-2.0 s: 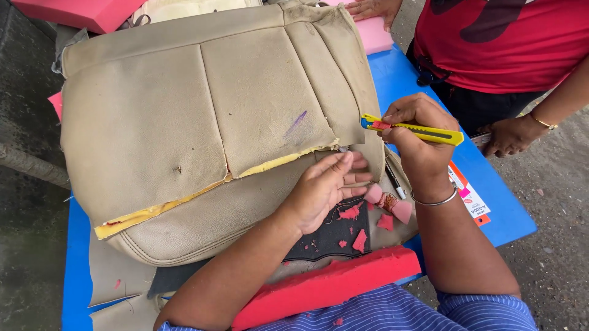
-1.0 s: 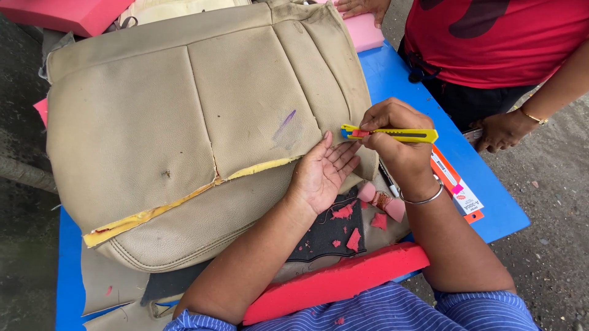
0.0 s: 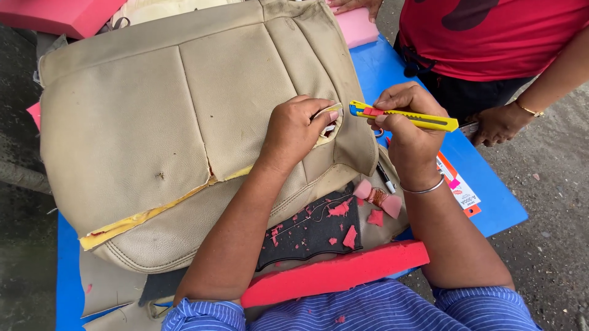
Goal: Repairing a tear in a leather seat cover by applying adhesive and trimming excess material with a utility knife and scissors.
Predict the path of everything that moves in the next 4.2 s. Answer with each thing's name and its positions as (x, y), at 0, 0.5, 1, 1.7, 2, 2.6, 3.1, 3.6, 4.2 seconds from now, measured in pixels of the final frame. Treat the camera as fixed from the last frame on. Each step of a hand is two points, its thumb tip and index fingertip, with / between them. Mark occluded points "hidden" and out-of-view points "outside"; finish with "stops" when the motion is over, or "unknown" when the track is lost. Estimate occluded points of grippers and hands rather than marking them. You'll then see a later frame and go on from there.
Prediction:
yellow utility knife: (403, 117) (383, 129) (396, 128) (354, 140) (331, 211) (324, 157) (352, 146) (349, 138) (358, 128)
left hand: (334, 112)/(335, 103) (328, 117)/(331, 97) (325, 118)/(324, 97) (323, 118)/(322, 106) (323, 117)/(322, 105) (318, 119)/(324, 106) (318, 117)/(324, 108) (316, 115)/(318, 106) (328, 122)/(330, 112)
right hand: (380, 118)/(380, 106) (359, 129)/(362, 122) (371, 111)/(369, 114) (345, 138)/(345, 135) (334, 213)/(326, 211) (318, 140)/(322, 136) (336, 129)/(341, 132) (337, 128)/(343, 123) (342, 123)/(345, 124)

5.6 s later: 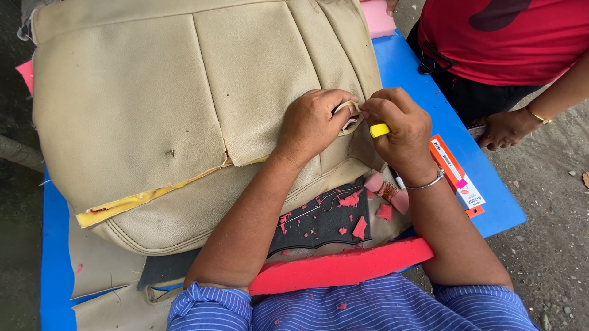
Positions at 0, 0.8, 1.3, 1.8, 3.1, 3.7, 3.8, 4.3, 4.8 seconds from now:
yellow utility knife: (380, 130) (373, 127) (376, 126) (383, 125) (386, 116) (402, 128) (397, 127) (390, 136) (353, 184)
left hand: (351, 106)/(354, 100) (361, 126)/(360, 104) (351, 120)/(354, 106) (350, 117)/(352, 102) (352, 115)/(359, 102) (346, 107)/(355, 94) (343, 105)/(354, 93) stops
right hand: (362, 107)/(364, 110) (361, 113)/(365, 115) (357, 112)/(361, 113) (362, 111)/(367, 107) (374, 98)/(378, 105) (398, 112)/(384, 117) (391, 110)/(385, 119) (379, 119)/(377, 130) (340, 189)/(338, 164)

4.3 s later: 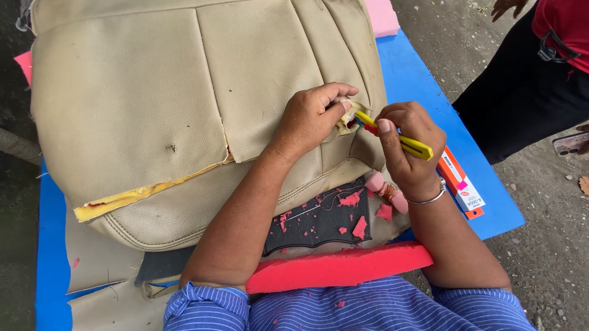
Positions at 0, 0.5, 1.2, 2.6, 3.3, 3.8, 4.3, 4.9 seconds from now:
yellow utility knife: (393, 136) (355, 184) (343, 184) stops
scissors with black and orange handles: hidden (395, 117) (395, 117) (376, 130) (382, 136) (367, 123) (363, 128) (365, 112)
left hand: (345, 103)/(356, 90) (345, 101)/(353, 91) (348, 137)/(361, 110) (333, 104)/(331, 64) (331, 102)/(328, 60) (330, 104)/(320, 51) (333, 107)/(320, 49) (341, 127)/(322, 62)
right hand: (384, 119)/(381, 130) (343, 189)/(340, 164) (416, 130)/(414, 125) (378, 150)/(378, 118) (386, 154)/(384, 127) (371, 144)/(370, 117) (366, 144)/(364, 121) (365, 141)/(367, 114)

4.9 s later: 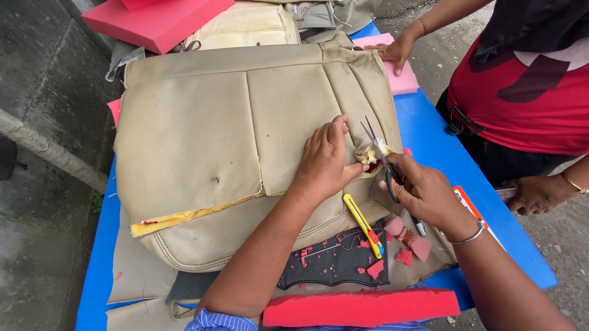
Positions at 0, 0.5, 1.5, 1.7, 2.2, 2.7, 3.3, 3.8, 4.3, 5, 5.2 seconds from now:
scissors with black and orange handles: (384, 159) (380, 166) (393, 173) (394, 168) (391, 169) (386, 170) (383, 170) (403, 167) (406, 162) (406, 168) (403, 167)
left hand: (362, 171)/(346, 117) (358, 154)/(355, 147) (358, 149)/(349, 148) (360, 152)/(353, 148) (360, 155)/(356, 153) (359, 157)/(356, 153) (361, 159)/(357, 156) (357, 156)/(355, 152) (358, 151)/(353, 148) stops
right hand: (383, 185)/(385, 162) (385, 186)/(382, 162) (399, 193)/(398, 174) (399, 185)/(398, 166) (397, 181)/(393, 165) (388, 185)/(390, 167) (385, 184)/(387, 169) (409, 185)/(411, 164) (407, 186)/(410, 162) (411, 186)/(411, 166) (405, 185)/(407, 164)

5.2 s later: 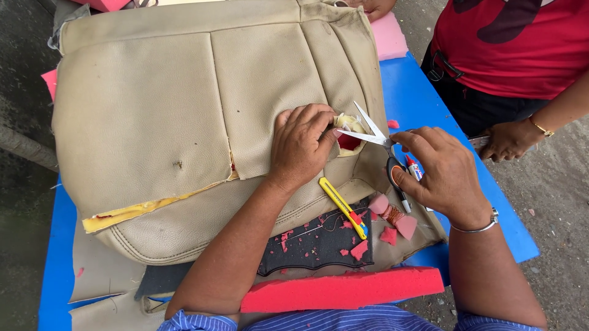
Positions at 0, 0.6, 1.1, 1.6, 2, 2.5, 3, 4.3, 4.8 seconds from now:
scissors with black and orange handles: (388, 144) (392, 149) (384, 149) (386, 148) (377, 147) (374, 147) (376, 142) (413, 154) (409, 175)
left hand: (339, 130)/(335, 122) (338, 130)/(339, 121) (339, 130)/(339, 123) (338, 131)/(338, 124) (339, 134)/(340, 122) (341, 134)/(340, 127) (340, 134)/(339, 127) (360, 174)/(349, 191) (314, 150)/(312, 113)
right hand: (391, 164)/(393, 140) (397, 163)/(393, 144) (386, 165)/(381, 141) (385, 164)/(384, 142) (377, 167)/(376, 138) (375, 172)/(374, 138) (374, 169)/(375, 134) (430, 172)/(405, 156) (421, 193)/(400, 184)

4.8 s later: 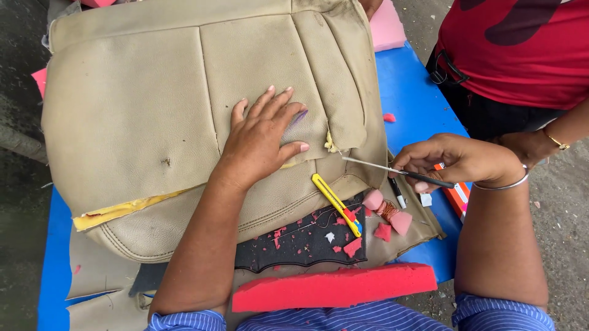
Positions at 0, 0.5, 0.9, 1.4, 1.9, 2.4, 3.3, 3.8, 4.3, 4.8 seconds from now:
scissors with black and orange handles: (402, 172) (392, 141) (358, 194) (342, 182) (338, 172) (333, 179) (340, 156) (344, 184) (345, 182) (336, 172)
left hand: (306, 147)/(303, 110) (326, 145)/(323, 144) (319, 148)/(315, 148) (322, 147)/(321, 147) (325, 147)/(321, 148) (322, 145)/(320, 145) (335, 161)/(329, 163) (321, 142)/(325, 128) (324, 139)/(331, 139) (323, 138)/(324, 137)
right hand: (415, 191)/(393, 182) (412, 165)/(377, 147) (376, 208)/(351, 210) (347, 197)/(329, 190) (343, 178)/(323, 176) (334, 192)/(319, 183) (346, 162)/(328, 160) (351, 193)/(331, 190) (351, 192)/(332, 191) (340, 181)/(323, 179)

